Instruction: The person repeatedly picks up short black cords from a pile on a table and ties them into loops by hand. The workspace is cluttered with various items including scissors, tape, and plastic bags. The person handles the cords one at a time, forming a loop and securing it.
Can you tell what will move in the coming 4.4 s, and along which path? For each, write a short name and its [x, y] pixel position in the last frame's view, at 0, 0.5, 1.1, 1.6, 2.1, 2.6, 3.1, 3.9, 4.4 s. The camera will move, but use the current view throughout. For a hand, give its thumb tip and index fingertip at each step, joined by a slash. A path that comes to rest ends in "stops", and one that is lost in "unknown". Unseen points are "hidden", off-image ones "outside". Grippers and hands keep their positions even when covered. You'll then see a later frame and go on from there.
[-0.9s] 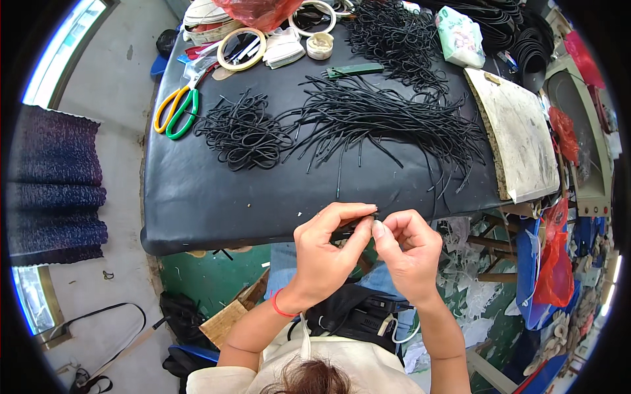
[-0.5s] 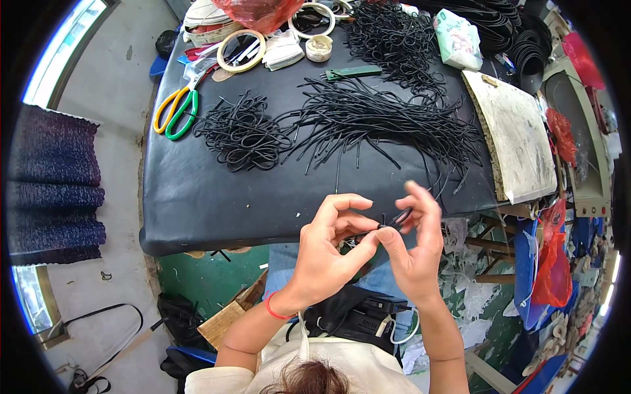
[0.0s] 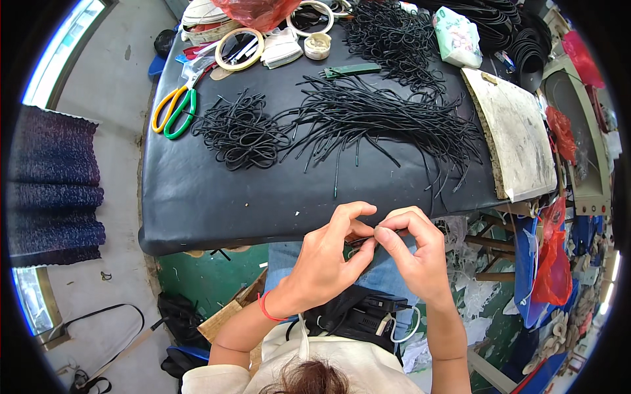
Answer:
short black cord: [375, 236] [381, 237] [384, 236] [393, 234] [379, 223] [382, 225] [384, 229] [383, 235] [387, 236]
left hand: [370, 243]/[366, 206] [371, 249]/[368, 210] [382, 248]/[380, 245] [382, 253]/[387, 239] [374, 232]/[377, 229] [375, 229]/[376, 227] [380, 231]/[388, 233] [375, 235]/[381, 231] [381, 242]/[386, 231]
right hand: [376, 240]/[384, 216] [374, 244]/[375, 230] [392, 216]/[391, 227] [399, 198]/[398, 219] [391, 224]/[388, 222] [392, 236]/[386, 228] [397, 220]/[390, 210] [409, 202]/[388, 210] [393, 220]/[389, 223]

